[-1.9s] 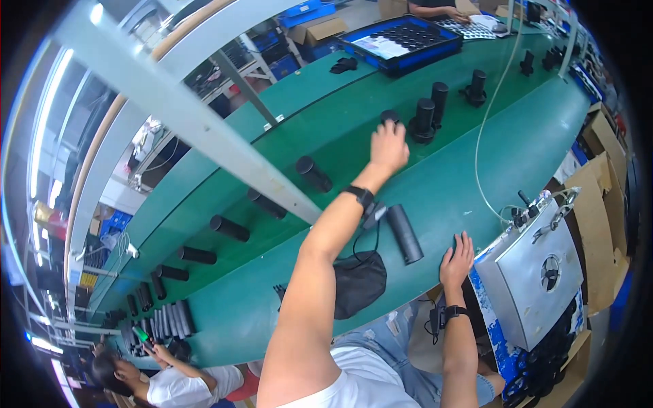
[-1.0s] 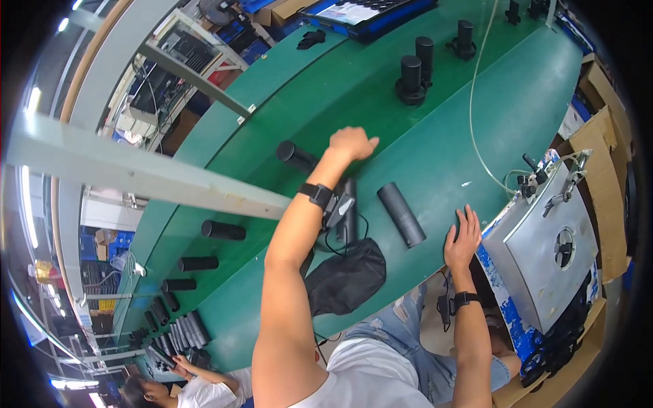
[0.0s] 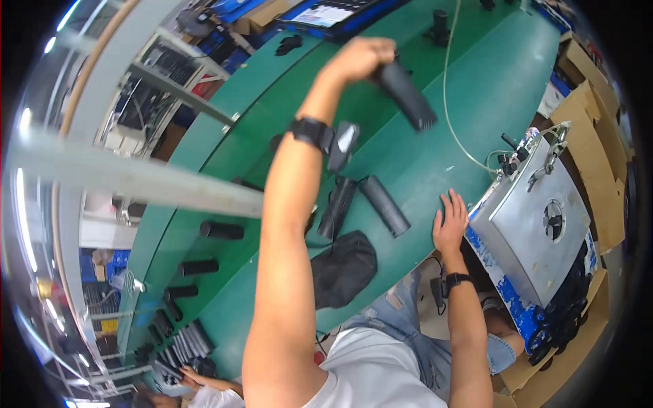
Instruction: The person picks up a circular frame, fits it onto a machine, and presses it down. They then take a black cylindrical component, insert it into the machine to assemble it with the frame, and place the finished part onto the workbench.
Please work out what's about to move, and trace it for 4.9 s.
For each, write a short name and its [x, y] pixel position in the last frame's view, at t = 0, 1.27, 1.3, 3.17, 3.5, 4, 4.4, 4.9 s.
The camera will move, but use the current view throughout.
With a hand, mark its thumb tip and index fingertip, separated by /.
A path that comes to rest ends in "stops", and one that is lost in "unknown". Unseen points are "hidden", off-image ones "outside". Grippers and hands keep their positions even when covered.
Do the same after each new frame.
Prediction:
black cylindrical tube: [337, 207] [326, 220] [326, 224] [369, 232] [369, 232] [372, 234] [379, 216] [386, 222]
black cylindrical tube: [384, 205] [359, 216] [360, 217] [390, 198] stops
black cylindrical tube: [407, 96] [376, 191] [376, 192] [404, 181] stops
black cylindrical tube: [278, 144] [278, 144] [278, 144] [319, 148] [328, 226] [350, 253] [366, 241] [372, 241]
left hand: [389, 59]/[390, 52] [329, 258]/[322, 259] [326, 259]/[315, 260] [328, 124]/[316, 111] [328, 189]/[317, 191] [349, 216]/[339, 216] [356, 218]/[342, 203] [390, 290]/[395, 283]
right hand: [439, 212]/[442, 196] [369, 229]/[381, 193] [369, 229]/[381, 192] [428, 258]/[444, 236] [458, 297]/[467, 282] [381, 260]/[398, 241] [381, 261]/[391, 240] [492, 305]/[499, 299]

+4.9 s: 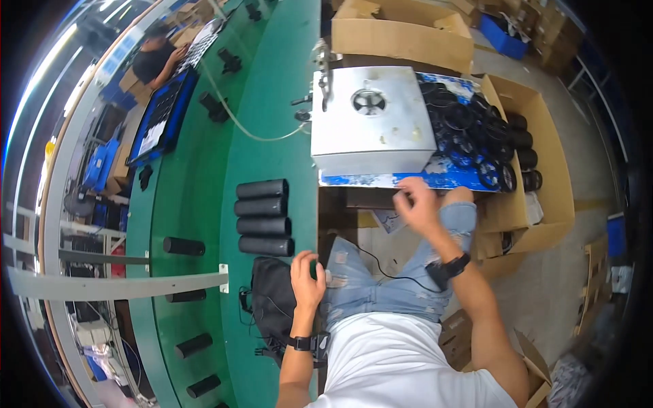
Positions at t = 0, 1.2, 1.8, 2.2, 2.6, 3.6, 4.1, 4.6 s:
black circular frame: hidden [419, 198] [399, 194] [389, 174] [371, 103] [367, 98] [378, 95] [377, 97]
left hand: [315, 266]/[311, 257] [400, 200]/[395, 192] [384, 198]/[393, 196] [396, 186]/[380, 172] [377, 116]/[370, 98] [363, 101]/[355, 90] [378, 106]/[365, 93] [379, 97]/[363, 88]
right hand: [401, 197]/[401, 188] [430, 199]/[432, 188] [411, 205]/[407, 187] [400, 183]/[404, 170] [386, 117]/[386, 100] [368, 122]/[383, 86] [397, 105]/[399, 96] [394, 92]/[394, 80]

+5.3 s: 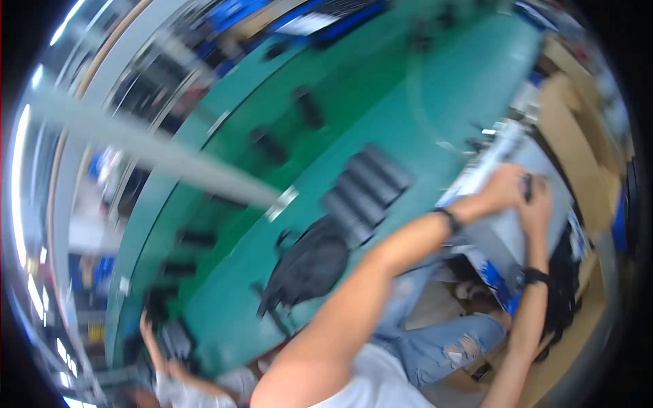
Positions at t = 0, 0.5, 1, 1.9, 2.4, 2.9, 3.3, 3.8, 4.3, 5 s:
black cylindrical tube: [308, 107] [308, 107] [308, 107] [308, 107] [352, 91] [530, 225] [553, 232] [548, 189] [549, 188] [553, 193]
black circular frame: [527, 187] [535, 183] [540, 192] stops
black valve lever: hidden [468, 120] [483, 120] [483, 120] [483, 120] [483, 120] [483, 120] [483, 120] [483, 120] [480, 124]
left hand: [520, 194]/[522, 179] [465, 106]/[456, 113] [528, 184]/[534, 174] [460, 124]/[459, 117] [353, 76]/[347, 67] [504, 198]/[512, 171] [503, 205]/[521, 244] [489, 278]/[495, 284] [489, 276]/[494, 281] [491, 124]/[492, 123]
right hand: [519, 192]/[537, 175] [510, 189]/[545, 179] [534, 196]/[543, 189] [560, 209]/[556, 207] [569, 221]/[568, 218] [547, 229]/[535, 189] [571, 254]/[573, 204] [532, 196]/[549, 172] [545, 182]/[555, 173] [548, 181]/[553, 179]

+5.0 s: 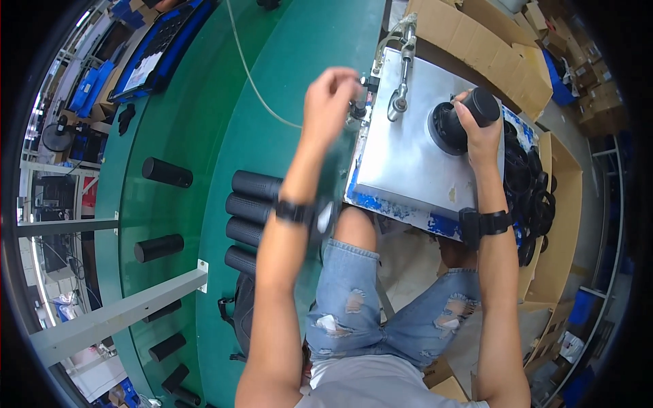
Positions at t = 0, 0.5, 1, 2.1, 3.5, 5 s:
black cylindrical tube: [470, 115] [465, 111] [369, 140] [177, 158] stops
black circular frame: hidden hidden hidden hidden [435, 309] [438, 142]
left hand: [353, 80]/[356, 76] [339, 81]/[332, 85] [382, 202]/[334, 124] [282, 247]/[269, 229] [432, 314]/[439, 294] [439, 155]/[436, 130]
right hand: [458, 106]/[463, 100] [450, 101]/[459, 94] [406, 242]/[420, 117] [506, 207]/[508, 206] [459, 323]/[467, 303] [447, 155]/[446, 139]

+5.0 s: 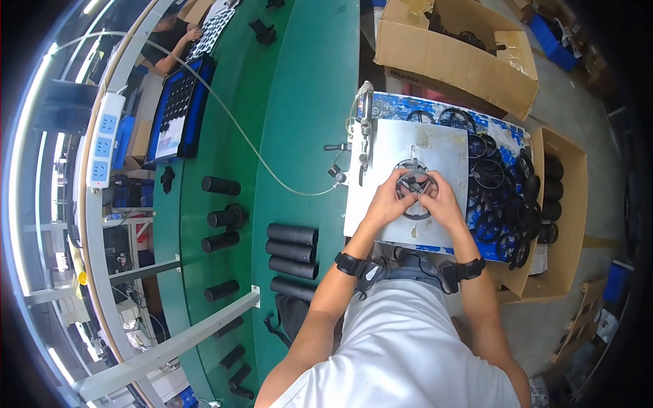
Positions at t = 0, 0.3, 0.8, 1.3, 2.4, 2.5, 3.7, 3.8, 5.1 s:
black cylindrical tube: [220, 186] [220, 186] [220, 186] [220, 186] [220, 186] [220, 186] [220, 186] [220, 186] [452, 199]
left hand: [412, 198]/[409, 176] [409, 181]/[404, 160] [409, 183]/[405, 160] [412, 172]/[411, 144] [326, 123]/[325, 129] [323, 127]/[307, 122] [264, 157]/[262, 154] [234, 146]/[228, 142] [374, 205]/[395, 218]
right hand: [418, 198]/[418, 182] [417, 183]/[417, 162] [421, 184]/[419, 161] [420, 191]/[431, 162] [415, 189]/[433, 160] [420, 182]/[434, 159] [476, 194]/[476, 201] [481, 201]/[480, 207] [446, 217]/[441, 163]

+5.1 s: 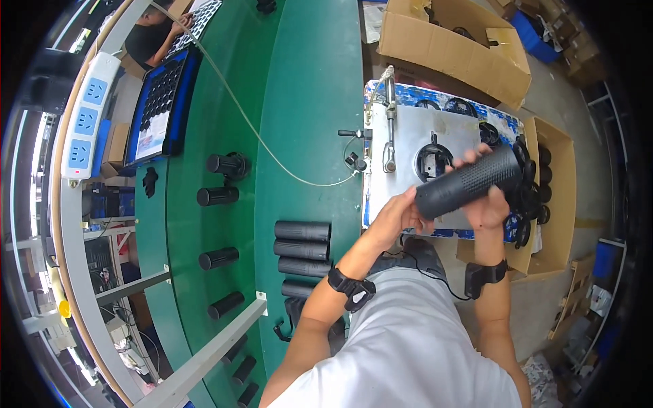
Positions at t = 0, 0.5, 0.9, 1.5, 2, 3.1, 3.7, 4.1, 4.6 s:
black cylindrical tube: [467, 183] [451, 160] [437, 160] [432, 158] [431, 153] [407, 191] [228, 186] [227, 180] [227, 180]
black cylindrical tube: [217, 196] [217, 196] [217, 196] [217, 196] [217, 196] [217, 196] [217, 196] [221, 224] hidden
black circular frame: [435, 162] [435, 162] [435, 162] [435, 162] [435, 162] hidden [239, 189] [235, 185] [235, 185]
left hand: [410, 188]/[429, 201] [413, 210]/[415, 208] [415, 214]/[417, 210] [415, 217]/[418, 213] [372, 180]/[375, 174] [407, 207]/[377, 157] [230, 177]/[209, 184] [214, 204]/[211, 209] [211, 134]/[208, 130]
right hand: [494, 192]/[479, 144] [459, 168]/[467, 138] [442, 168]/[454, 144] [440, 167]/[451, 148] [442, 166]/[453, 147] [412, 217]/[399, 149] [441, 184]/[436, 165] [442, 180]/[436, 161] [430, 193]/[424, 170]

